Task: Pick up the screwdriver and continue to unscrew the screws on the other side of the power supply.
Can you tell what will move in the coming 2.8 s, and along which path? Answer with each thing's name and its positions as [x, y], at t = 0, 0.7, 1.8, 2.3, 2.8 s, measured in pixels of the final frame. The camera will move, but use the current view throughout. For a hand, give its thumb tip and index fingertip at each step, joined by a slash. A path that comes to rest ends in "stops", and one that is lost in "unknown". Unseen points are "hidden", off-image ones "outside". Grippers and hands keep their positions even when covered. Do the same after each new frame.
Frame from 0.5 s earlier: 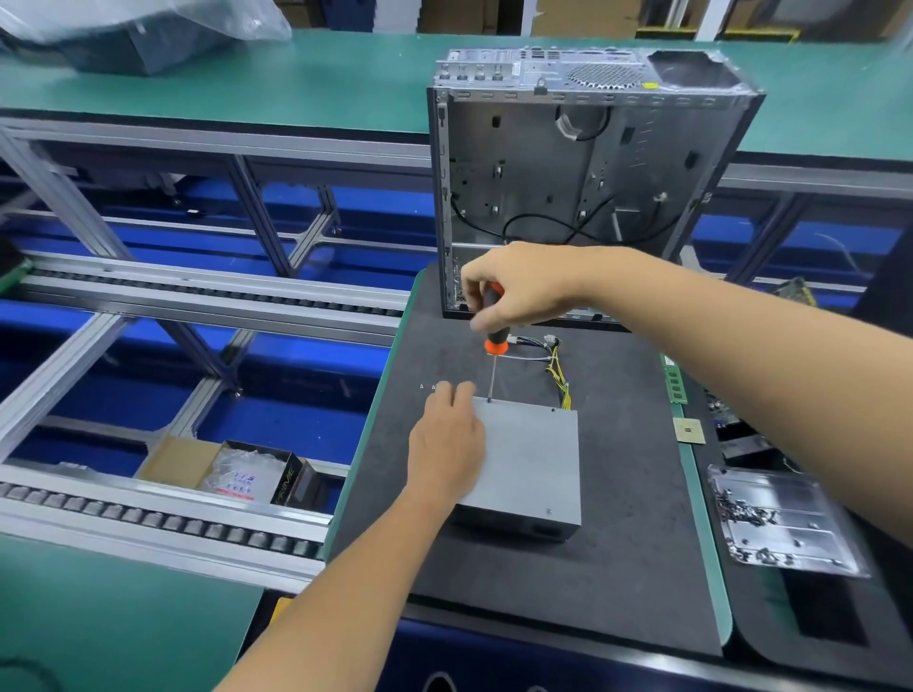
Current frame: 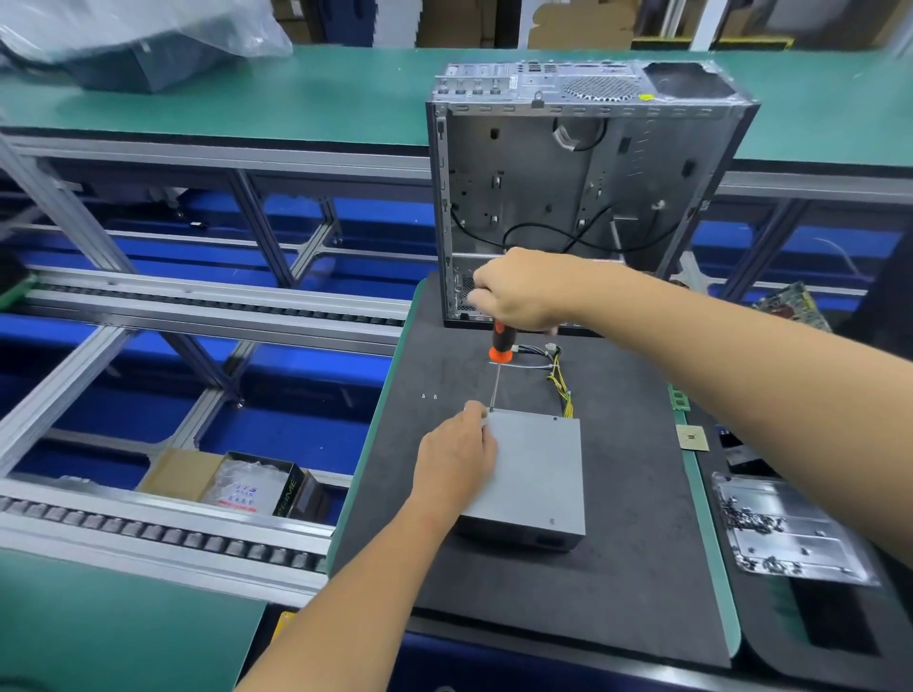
orange and black screwdriver: [501, 351] [504, 356] [530, 337] [543, 336] [522, 344]
right hand: [477, 299]/[500, 307] [492, 331]/[495, 320] [531, 315]/[534, 300] [555, 313]/[559, 312] [532, 329]/[536, 328]

